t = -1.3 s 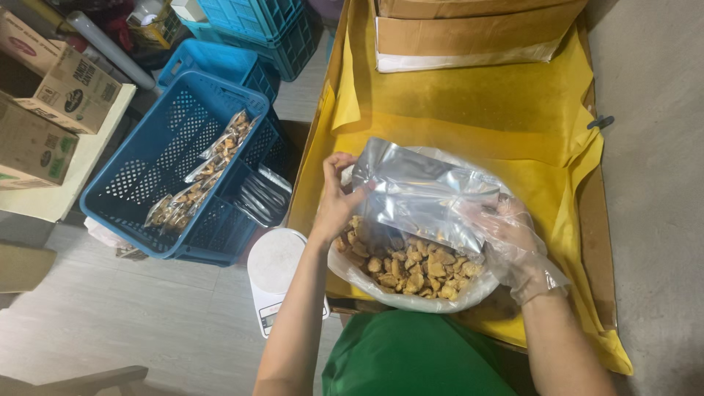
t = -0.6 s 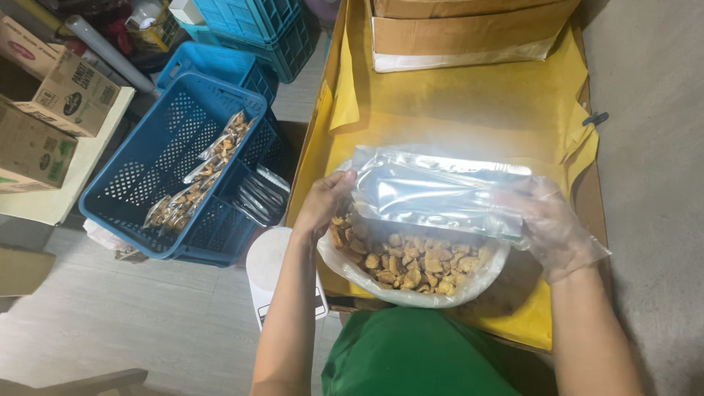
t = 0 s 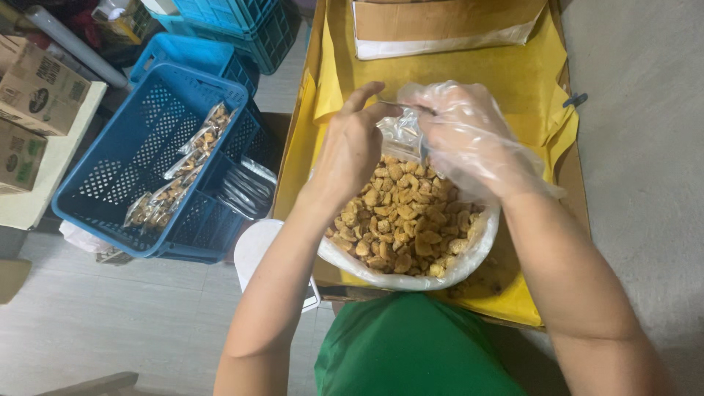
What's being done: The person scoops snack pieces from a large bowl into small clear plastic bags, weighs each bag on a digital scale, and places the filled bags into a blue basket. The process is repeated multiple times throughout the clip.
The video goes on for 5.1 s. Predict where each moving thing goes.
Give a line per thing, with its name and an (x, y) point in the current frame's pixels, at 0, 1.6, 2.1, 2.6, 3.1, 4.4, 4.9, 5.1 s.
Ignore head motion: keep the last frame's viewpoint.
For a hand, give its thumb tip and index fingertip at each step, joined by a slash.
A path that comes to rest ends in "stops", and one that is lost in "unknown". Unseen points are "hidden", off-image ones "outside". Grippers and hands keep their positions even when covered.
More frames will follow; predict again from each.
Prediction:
clear and silver plastic pouch: (400, 132) (327, 143) (343, 152) (398, 162) (407, 192) (349, 126) (333, 128) (335, 138)
handful of golden snack pieces: hidden hidden (402, 212) (463, 142) (450, 115) hidden hidden hidden
left hand: (365, 136)/(393, 113) (293, 166)/(315, 119) (314, 173)/(335, 114) (375, 178)/(401, 119) (434, 160)/(431, 132) (320, 135)/(327, 74) (307, 138)/(310, 81) (310, 144)/(312, 89)
right hand: (419, 128)/(413, 107) (406, 218)/(385, 196) (395, 225)/(390, 204) (472, 110)/(455, 105) (472, 73)/(462, 64) (350, 249)/(344, 210) (371, 242)/(363, 213) (374, 238)/(363, 219)

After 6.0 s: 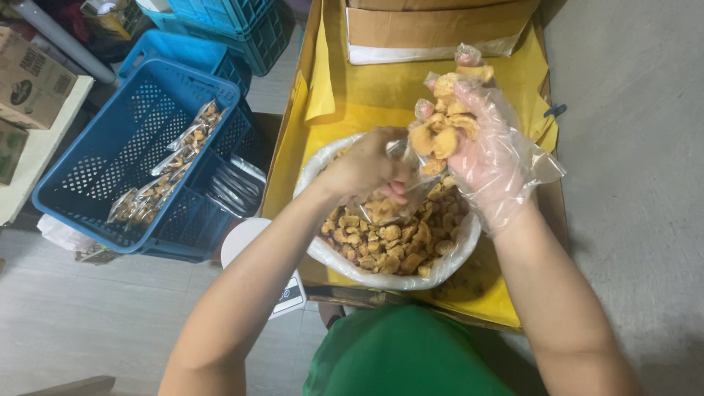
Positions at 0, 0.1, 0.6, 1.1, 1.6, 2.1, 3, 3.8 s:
clear and silver plastic pouch: (394, 192) (396, 190) (400, 176) (373, 143) (367, 131) (367, 148) (394, 173) (373, 152)
handful of golden snack pieces: (447, 119) (444, 109) (415, 149) hidden hidden hidden hidden hidden
left hand: (406, 174)/(407, 133) (415, 169)/(417, 134) (403, 154)/(410, 127) (365, 136)/(373, 102) (346, 131)/(360, 95) (347, 152)/(373, 109) (371, 159)/(384, 131) (353, 150)/(374, 115)
right hand: (461, 93)/(459, 74) (457, 86)/(452, 71) (424, 92)/(431, 66) (421, 205)/(411, 180) (390, 224)/(365, 195) (389, 214)/(382, 217) (395, 138)/(372, 108) (435, 213)/(421, 210)

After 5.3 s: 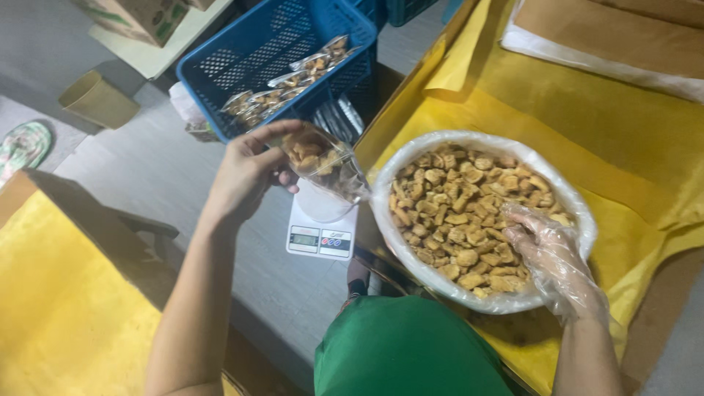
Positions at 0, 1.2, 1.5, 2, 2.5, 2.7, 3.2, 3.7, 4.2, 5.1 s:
clear and silver plastic pouch: (322, 163) (297, 177) (297, 177) (297, 177) (303, 179) (304, 157) (420, 220) (425, 276) (410, 275) (410, 276)
left hand: (286, 155)/(300, 123) (225, 198)/(180, 179) (186, 228)/(159, 221) (195, 235)/(168, 226) (300, 192)/(289, 168) (294, 140)/(293, 131) (429, 143)/(417, 139) (421, 215)/(425, 207) (428, 204)/(419, 203) (382, 218)/(393, 206)
right hand: (505, 231)/(502, 213) (415, 209)/(406, 195) (410, 209)/(404, 199) (317, 169)/(309, 148) (400, 161)/(398, 143) (417, 169)/(414, 155) (481, 166)/(475, 132) (448, 223)/(440, 203) (440, 211)/(428, 199) (427, 214)/(420, 208)

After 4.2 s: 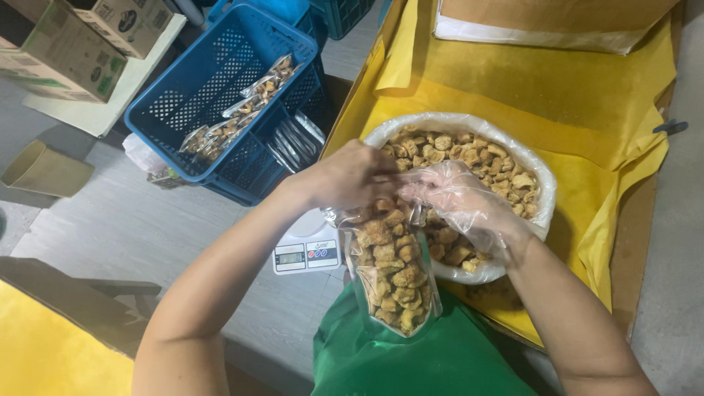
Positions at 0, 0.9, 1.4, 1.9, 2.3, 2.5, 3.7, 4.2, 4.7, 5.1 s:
clear and silver plastic pouch: (392, 259) (394, 261) (227, 125) (201, 78) (231, 125) (220, 117) hidden hidden hidden hidden
clear and silver plastic pouch: hidden hidden hidden hidden hidden hidden (280, 118) (406, 144) (415, 128) (425, 114)
left hand: (394, 189)/(387, 190) (356, 212)/(365, 200) (187, 111)/(204, 106) (192, 75)/(195, 59) (232, 123)/(234, 114) (208, 98)/(211, 105) (302, 144)/(304, 145) (444, 176)/(442, 171) (453, 180)/(461, 165) (416, 162)/(423, 108)
right hand: (405, 192)/(394, 184) (395, 199)/(390, 196) (315, 123)/(312, 111) (265, 127)/(276, 126) (272, 141)/(283, 140) (281, 145)/(292, 141) (364, 150)/(368, 136) (462, 175)/(451, 180) (464, 165)/(459, 169) (451, 144)/(450, 155)

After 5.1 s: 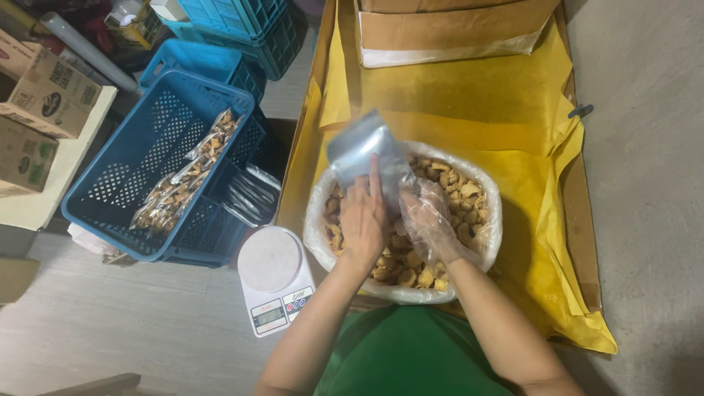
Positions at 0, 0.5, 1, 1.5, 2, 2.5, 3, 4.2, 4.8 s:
clear and silver plastic pouch: (372, 160) (403, 178) (423, 181) (429, 180) (423, 194) (422, 193) (431, 186) (429, 193) (457, 187)
left hand: (374, 206)/(368, 158) (342, 170)/(322, 143) (340, 166)/(348, 160) (359, 168)/(359, 154) (366, 187)/(352, 146) (363, 183)/(357, 166) (342, 179)/(353, 168) (354, 192)/(358, 181) (361, 171)/(363, 168)
right hand: (403, 183)/(405, 190) (433, 191)/(425, 169) (479, 201)/(472, 183) (483, 186)/(482, 174) (483, 204)/(463, 179) (481, 193)/(476, 187) (486, 206)/(483, 178) (508, 197)/(500, 188) (484, 182)/(470, 166)

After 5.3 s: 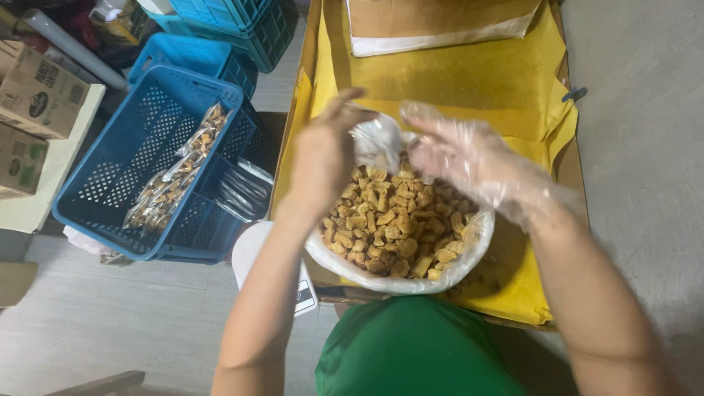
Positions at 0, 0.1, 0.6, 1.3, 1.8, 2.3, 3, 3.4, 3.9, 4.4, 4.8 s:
clear and silver plastic pouch: (376, 143) (326, 133) (284, 160) (299, 157) (296, 172) (283, 182) (300, 192) (308, 177) (309, 180) (382, 191) (402, 192)
handful of golden snack pieces: hidden hidden hidden hidden hidden hidden hidden hidden (388, 227) (438, 153) (437, 108)
left hand: (332, 144)/(367, 116) (293, 148)/(319, 112) (229, 185)/(243, 151) (246, 176)/(263, 148) (243, 190)/(262, 164) (231, 197)/(247, 177) (251, 200)/(262, 177) (271, 198)/(289, 148) (272, 198)/(292, 146) (365, 206)/(373, 160) (418, 162)/(420, 133)
right hand: (414, 164)/(407, 129) (410, 215)/(414, 167) (386, 185)/(384, 156) (398, 184)/(421, 155) (412, 189)/(442, 158) (377, 184)/(387, 160) (393, 202)/(369, 201) (393, 242)/(381, 228) (376, 220)/(379, 219) (440, 146)/(430, 136) (438, 96)/(434, 81)

